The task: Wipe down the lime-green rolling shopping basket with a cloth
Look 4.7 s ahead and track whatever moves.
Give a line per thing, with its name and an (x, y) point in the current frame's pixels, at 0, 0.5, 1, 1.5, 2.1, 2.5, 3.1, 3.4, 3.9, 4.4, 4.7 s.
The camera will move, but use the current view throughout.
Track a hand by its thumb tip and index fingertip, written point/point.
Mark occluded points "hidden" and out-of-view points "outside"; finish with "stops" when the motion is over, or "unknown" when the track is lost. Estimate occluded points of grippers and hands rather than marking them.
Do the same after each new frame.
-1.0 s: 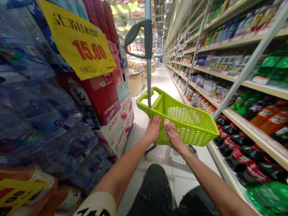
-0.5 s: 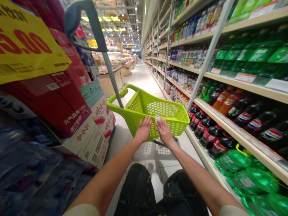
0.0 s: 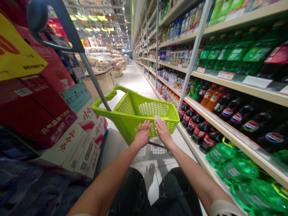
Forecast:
small white cloth: (157, 119) (165, 121) (173, 131) (175, 134) (162, 120) (154, 120) (145, 126) (138, 117) (125, 121) (117, 132) (119, 114)
left hand: (147, 135)/(151, 125) (156, 137)/(160, 126) (162, 138)/(166, 127) (157, 137)/(162, 127) (145, 135)/(149, 125) (140, 135)/(143, 125) (131, 138)/(134, 127) (125, 137)/(126, 125) (114, 140)/(114, 127) (108, 141)/(107, 128) (114, 129)/(112, 117)
right hand: (159, 131)/(154, 126) (166, 132)/(162, 126) (176, 136)/(170, 130) (177, 136)/(172, 129) (164, 131)/(159, 124) (156, 131)/(151, 125) (146, 133)/(142, 129) (141, 129)/(136, 124) (126, 130)/(121, 127) (117, 136)/(112, 133) (122, 117)/(117, 111)

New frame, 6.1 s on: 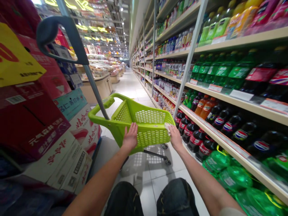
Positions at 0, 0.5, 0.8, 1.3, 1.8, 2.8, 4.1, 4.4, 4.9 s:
small white cloth: (167, 127) (177, 126) (170, 148) (163, 143) (157, 135) (150, 122) (136, 129) (143, 143) (140, 144)
left hand: (134, 138)/(137, 125) (134, 138)/(137, 126) (133, 138)/(136, 126) (140, 145)/(144, 134) (136, 146)/(140, 134) (135, 144)/(137, 132) (121, 145)/(122, 132) (120, 146)/(121, 133) (117, 150)/(117, 136)
right hand: (169, 133)/(166, 128) (178, 131)/(175, 125) (173, 147)/(168, 141) (167, 143)/(162, 137) (161, 140)/(156, 134) (149, 134)/(145, 129) (140, 136)/(135, 130) (140, 146)/(135, 143) (135, 146)/(131, 143)

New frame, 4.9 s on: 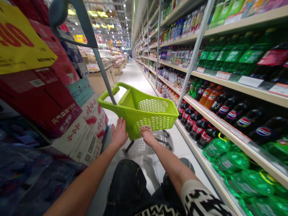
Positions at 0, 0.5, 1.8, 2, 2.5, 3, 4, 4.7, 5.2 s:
small white cloth: (145, 128) hidden (138, 102) (150, 111) (162, 112) (178, 113) (168, 115) (173, 113) (170, 114)
left hand: (126, 132)/(125, 120) (121, 131)/(119, 120) (131, 123)/(133, 112) (134, 118)/(135, 108) (138, 120)/(141, 111) (138, 121)/(141, 111) (138, 122)/(140, 111) stops

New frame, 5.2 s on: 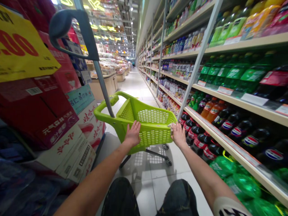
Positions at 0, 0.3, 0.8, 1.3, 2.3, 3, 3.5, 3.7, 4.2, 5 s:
lime-green rolling shopping basket: (139, 123) (139, 123) (139, 123) (141, 123) (140, 125) (144, 128) (146, 128) (144, 126) (143, 125) (149, 120)
small white cloth: (171, 127) (173, 127) (170, 126) (176, 128) (143, 124) (99, 86) (109, 90) (121, 117) (140, 123) (152, 121)
left hand: (139, 137)/(140, 124) (139, 137)/(141, 124) (139, 138)/(141, 125) (139, 139)/(142, 125) (107, 128)/(106, 115) (113, 132)/(114, 118) (114, 132)/(115, 119) (112, 130)/(115, 119) (117, 122)/(116, 117) (144, 125)/(143, 118)
right hand: (172, 133)/(172, 124) (178, 129)/(174, 125) (172, 130)/(169, 124) (175, 132)/(173, 125) (145, 124)/(143, 119) (109, 96)/(99, 88) (119, 102)/(110, 95) (125, 119)/(118, 114) (143, 128)/(138, 122) (154, 124)/(152, 117)

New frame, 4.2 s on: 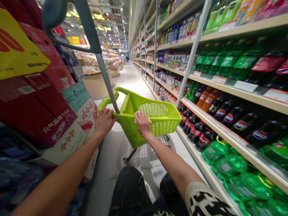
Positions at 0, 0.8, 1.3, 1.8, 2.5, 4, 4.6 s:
lime-green rolling shopping basket: (142, 118) (147, 112) (148, 113) (149, 115) (148, 118) (153, 110) (153, 111)
small white cloth: (139, 116) (151, 114) (160, 110) (170, 111) hidden (142, 107) (123, 104)
left hand: (116, 117)/(115, 112) (143, 118)/(141, 111) (156, 116)/(151, 110) (160, 116)/(156, 109) (158, 107)/(157, 99) (142, 110)/(143, 104) (126, 106)/(126, 101)
right hand: (142, 121)/(137, 115) (153, 116)/(150, 109) (165, 114)/(160, 107) (173, 117)/(169, 109) (155, 113)/(154, 102) (168, 114)/(165, 108) (171, 115)/(168, 108)

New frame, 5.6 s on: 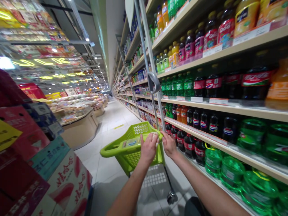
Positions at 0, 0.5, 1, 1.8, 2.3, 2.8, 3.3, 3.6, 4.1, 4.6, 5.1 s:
small white cloth: (156, 138) (150, 139) (129, 142) (137, 139) (124, 142) (124, 140) (121, 143) (134, 139) (125, 141) (123, 142) (122, 143)
left hand: (155, 141)/(157, 136) (149, 142)/(152, 137) (133, 146)/(135, 140) (135, 147)/(138, 141) (125, 149)/(127, 142) (128, 144)/(130, 138) (125, 146)/(127, 140) (134, 145)/(136, 138) (128, 147)/(130, 140) (127, 146)/(129, 140) (124, 149)/(126, 142)
right hand: (163, 138)/(160, 132) (161, 136)/(159, 130) (150, 142)/(148, 135) (144, 143)/(142, 139) (149, 143)/(146, 138) (150, 142)/(147, 137) stops

